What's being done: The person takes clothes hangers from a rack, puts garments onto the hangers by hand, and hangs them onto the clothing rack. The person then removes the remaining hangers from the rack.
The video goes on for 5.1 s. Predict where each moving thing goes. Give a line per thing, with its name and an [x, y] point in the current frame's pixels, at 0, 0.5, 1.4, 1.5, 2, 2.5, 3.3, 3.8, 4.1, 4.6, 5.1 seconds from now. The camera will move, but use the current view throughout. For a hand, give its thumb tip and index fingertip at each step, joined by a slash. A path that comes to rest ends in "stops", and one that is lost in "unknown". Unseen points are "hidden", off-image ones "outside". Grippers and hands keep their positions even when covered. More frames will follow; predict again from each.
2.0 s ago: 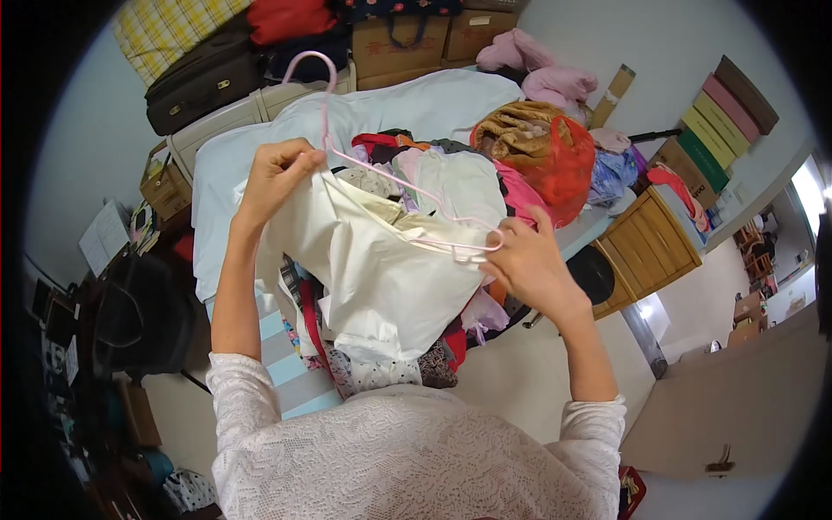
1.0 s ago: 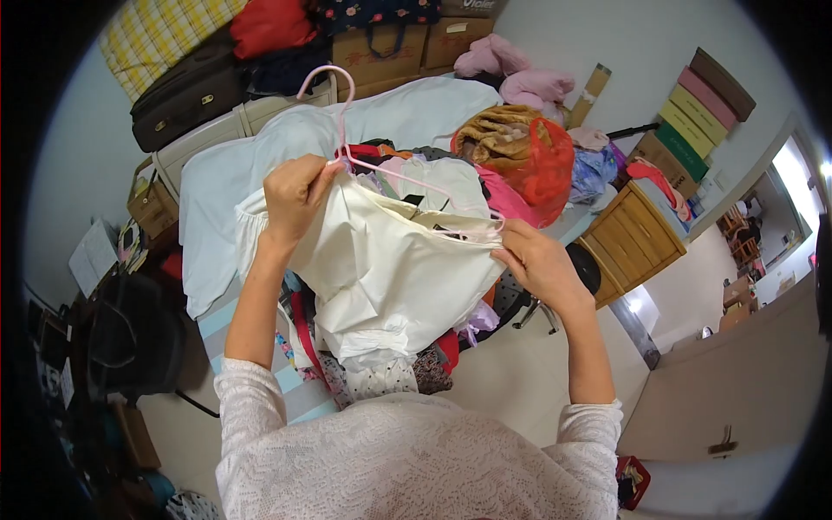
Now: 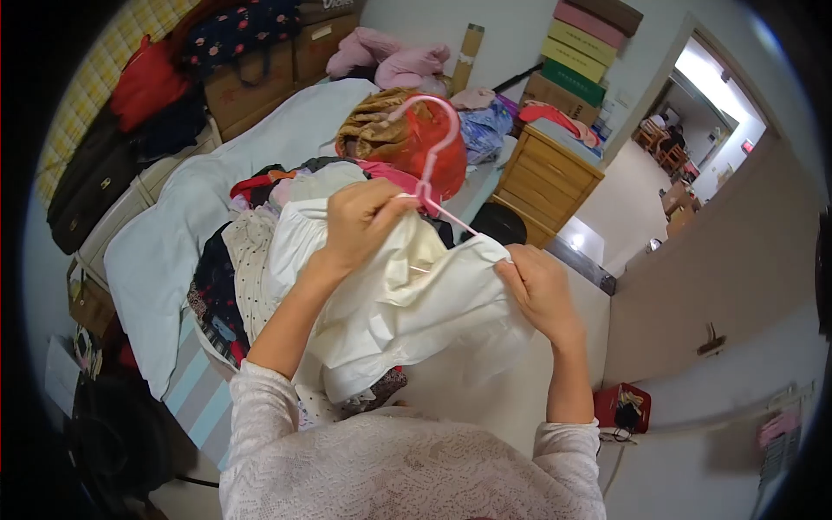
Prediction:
white blouse: [410, 296] [487, 299] [552, 406] [560, 417] [591, 484] outside outside hidden hidden hidden hidden
pink clothes hanger: [424, 208] [571, 233] [643, 358] [652, 371] [674, 460] outside hidden hidden hidden hidden hidden
left hand: [406, 199]/[397, 200] [418, 202]/[415, 198] [572, 304]/[566, 293] [594, 303]/[583, 296] [659, 383]/[645, 376] [669, 497]/[691, 480] unknown
right hand: [501, 263]/[504, 260] [613, 292]/[615, 295] [647, 426]/[648, 427] [654, 439]/[652, 439] outside/[629, 519] outside unknown

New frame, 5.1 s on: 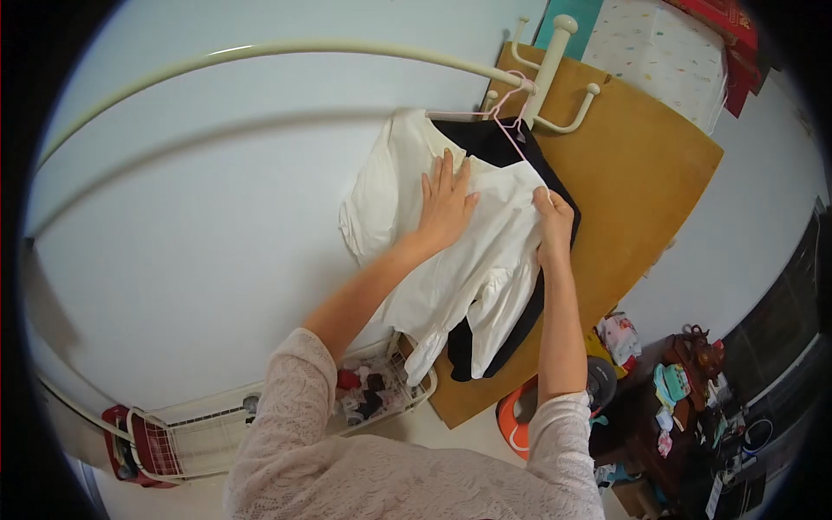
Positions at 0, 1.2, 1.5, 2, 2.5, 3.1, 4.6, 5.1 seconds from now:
white blouse: [455, 253] [432, 248] stops
pink clothes hanger: [494, 121] [513, 124] stops
left hand: [474, 195]/[462, 159] [333, 436]/[293, 417] outside unknown
right hand: [536, 188]/[527, 198] [310, 407]/[300, 386] outside unknown

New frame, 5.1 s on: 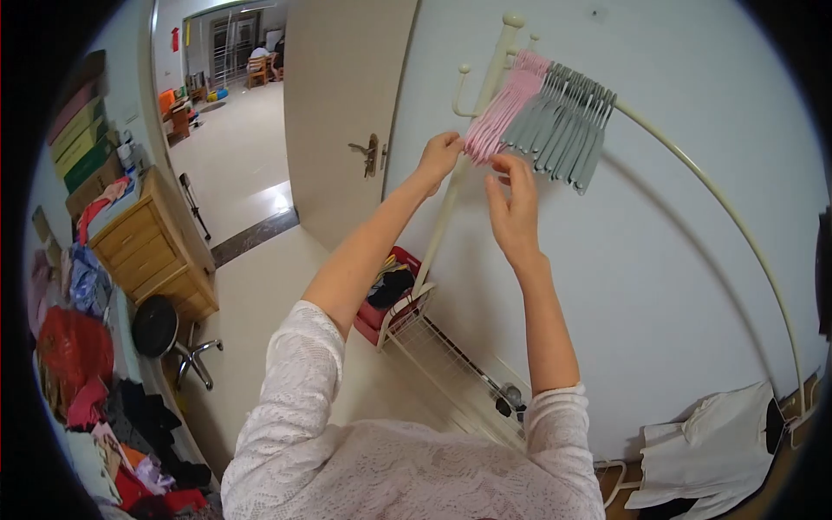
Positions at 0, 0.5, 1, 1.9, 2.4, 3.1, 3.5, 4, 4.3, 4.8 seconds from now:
pink clothes hanger: hidden hidden [477, 123] [410, 161] [243, 312] [101, 480] hidden [108, 495] [109, 488] hidden
left hand: [463, 140]/[466, 143] [481, 130]/[477, 145] [478, 110]/[478, 125] [354, 207]/[353, 210] [319, 396]/[307, 402] [153, 510]/[150, 508] unknown
right hand: [491, 180]/[496, 157] [472, 178]/[475, 160] [471, 189]/[473, 176] [437, 188]/[436, 173] [229, 298]/[230, 299] [87, 462]/[104, 479] unknown

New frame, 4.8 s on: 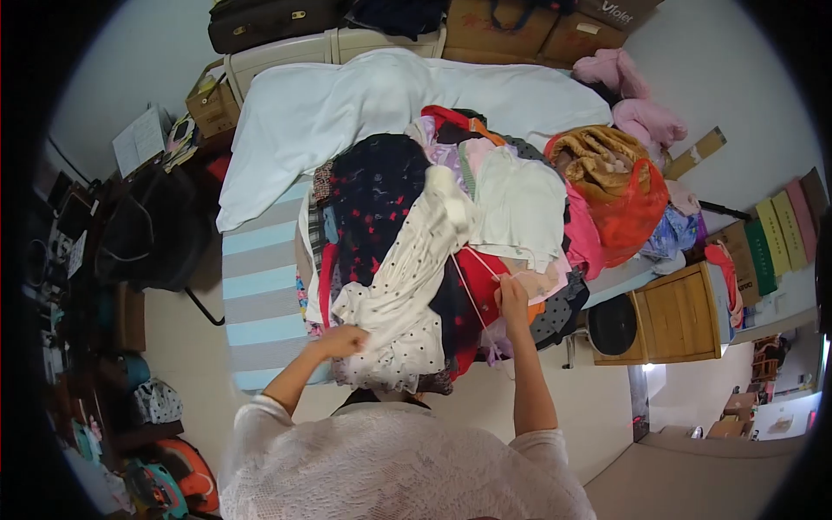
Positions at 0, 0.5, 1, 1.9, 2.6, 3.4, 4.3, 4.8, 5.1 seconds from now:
pink clothes hanger: [487, 286] [481, 299] [513, 313] [471, 259] [451, 253] [425, 265] [388, 121] [375, 100] [358, 148]
cream polka-dot skirt: [403, 286] [384, 298] [391, 284] [353, 297] [350, 305] [348, 306] [366, 280] [344, 281] [363, 283]
left hand: [359, 346]/[356, 343] [406, 269]/[408, 248] [397, 185]/[402, 198] [325, 228]/[334, 229] [299, 236]/[314, 240] [327, 240]/[339, 243] [308, 173]/[315, 176] [279, 175]/[293, 177] [262, 188]/[269, 171]
right hand: [504, 274]/[492, 280] [495, 287]/[487, 293] [542, 310]/[536, 320] [507, 253]/[502, 262] [490, 247]/[481, 254] [452, 250]/[448, 260] [432, 286]/[441, 274] [394, 330]/[392, 306] [484, 296]/[498, 286]

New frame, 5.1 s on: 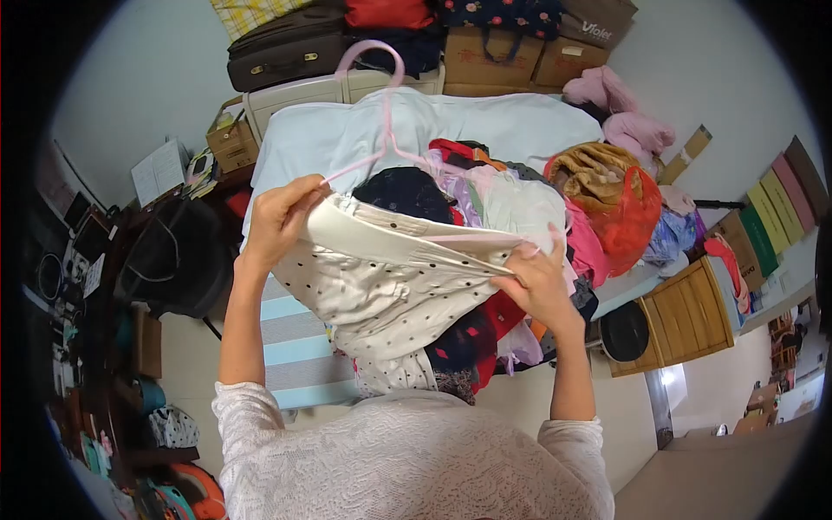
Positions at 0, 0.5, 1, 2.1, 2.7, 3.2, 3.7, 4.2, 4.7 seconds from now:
pink clothes hanger: [390, 162] [434, 159] [486, 130] [712, 417] hidden hidden hidden hidden hidden
cream polka-dot skirt: [390, 286] [436, 281] [484, 275] [587, 441] outside outside hidden outside hidden
left hand: [314, 192]/[320, 179] [354, 172]/[359, 165] [400, 137]/[406, 129] [662, 318]/[691, 290] [716, 474]/[711, 475] unknown
right hand: [496, 282]/[507, 273] [554, 283]/[572, 280] [610, 268]/[621, 268] [657, 514]/[652, 511] unknown

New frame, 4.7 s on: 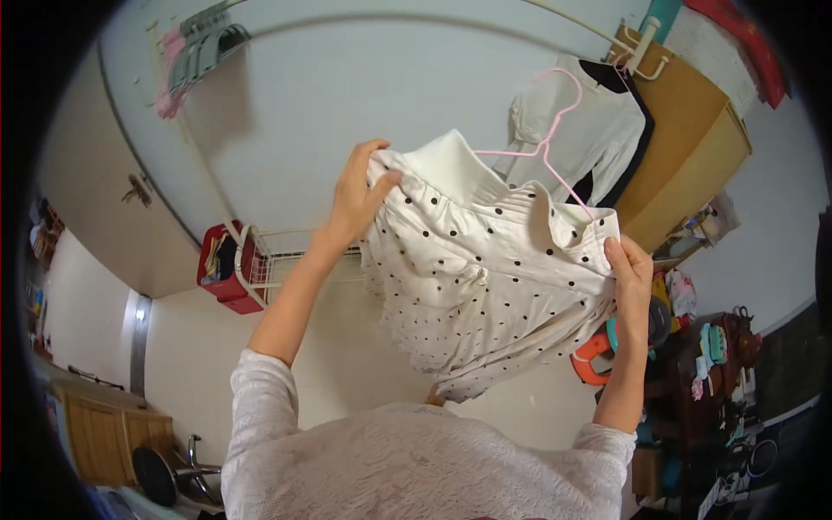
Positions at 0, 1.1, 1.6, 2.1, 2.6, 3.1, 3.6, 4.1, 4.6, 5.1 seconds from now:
pink clothes hanger: [539, 161] [576, 150] [569, 128] [579, 112] [564, 95] [589, 75] [607, 66] [601, 60] [593, 62] hidden
cream polka-dot skirt: [481, 273] [531, 243] [517, 231] [533, 238] [532, 218] [538, 185] [557, 148] stops
left hand: [388, 158]/[387, 151] [508, 131]/[493, 144] [507, 100]/[489, 112] [488, 117]/[489, 114] [499, 87]/[499, 94] [532, 68]/[528, 59] [581, 80]/[570, 70] [577, 102]/[564, 81] [508, 125]/[495, 109] [304, 279]/[281, 266]
right hand: [608, 237]/[607, 263] [631, 222]/[641, 202] [613, 215]/[602, 212] [622, 187]/[619, 195] [610, 171]/[608, 179] [619, 126]/[617, 136] [625, 99]/[622, 106] [620, 98]/[619, 105] [523, 113]/[527, 101] [303, 264]/[291, 250]

